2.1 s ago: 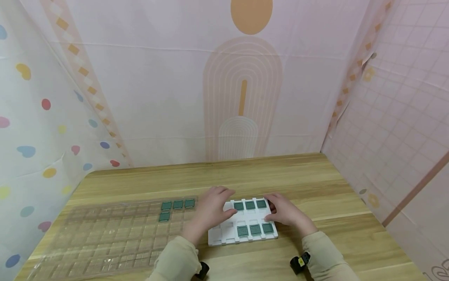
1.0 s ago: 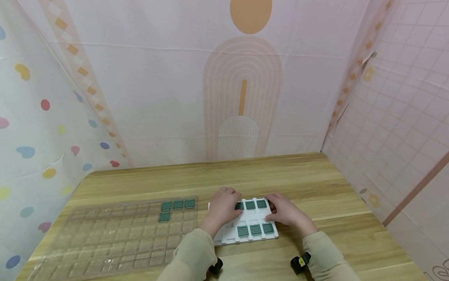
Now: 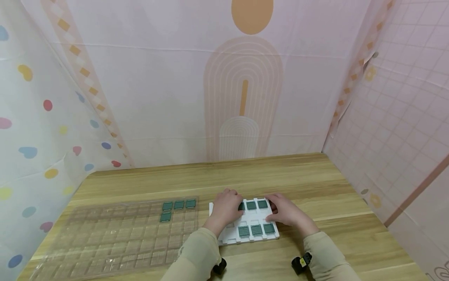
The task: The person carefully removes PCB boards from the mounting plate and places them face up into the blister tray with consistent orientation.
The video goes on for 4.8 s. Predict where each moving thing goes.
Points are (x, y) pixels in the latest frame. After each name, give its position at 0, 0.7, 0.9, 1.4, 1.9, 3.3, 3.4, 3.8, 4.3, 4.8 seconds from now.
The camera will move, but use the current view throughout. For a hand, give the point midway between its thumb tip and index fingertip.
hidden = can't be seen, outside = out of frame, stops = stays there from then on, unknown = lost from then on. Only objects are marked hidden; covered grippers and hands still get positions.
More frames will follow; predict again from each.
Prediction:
small green square PCB: (241, 206) (241, 206) (241, 206) (241, 205) (241, 205) (241, 203) (240, 203) (240, 203) (238, 200) (233, 196)
left hand: (232, 207) (231, 207) (231, 207) (231, 206) (231, 206) (233, 204) (233, 203) (232, 202) (231, 200) (225, 196)

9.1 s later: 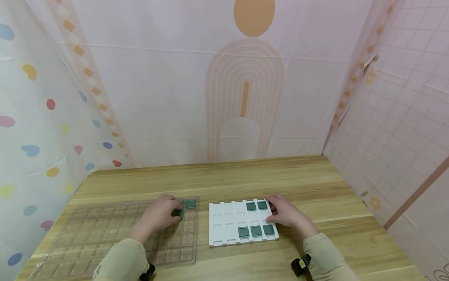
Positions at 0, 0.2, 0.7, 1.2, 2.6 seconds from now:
left hand: (172, 213) (171, 214) (171, 214) (171, 212) (198, 210)

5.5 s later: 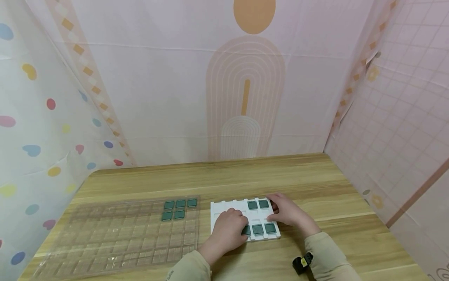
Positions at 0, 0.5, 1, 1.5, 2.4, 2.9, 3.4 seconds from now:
small green square PCB: (246, 230) (246, 230) (245, 229) (245, 229) (242, 229) (233, 220) (222, 209)
left hand: (234, 231) (233, 231) (234, 231) (236, 229) (233, 228) (224, 219) (214, 209)

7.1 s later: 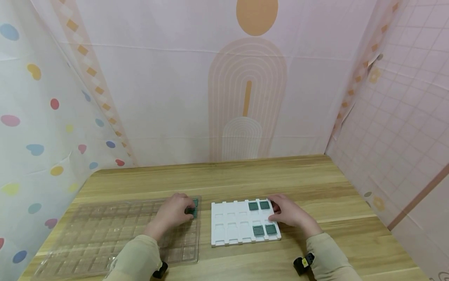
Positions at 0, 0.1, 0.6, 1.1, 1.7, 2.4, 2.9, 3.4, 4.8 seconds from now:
left hand: (184, 212) (184, 211) (184, 205) (190, 202) (198, 197) (221, 199) (234, 202) (241, 200) (245, 205)

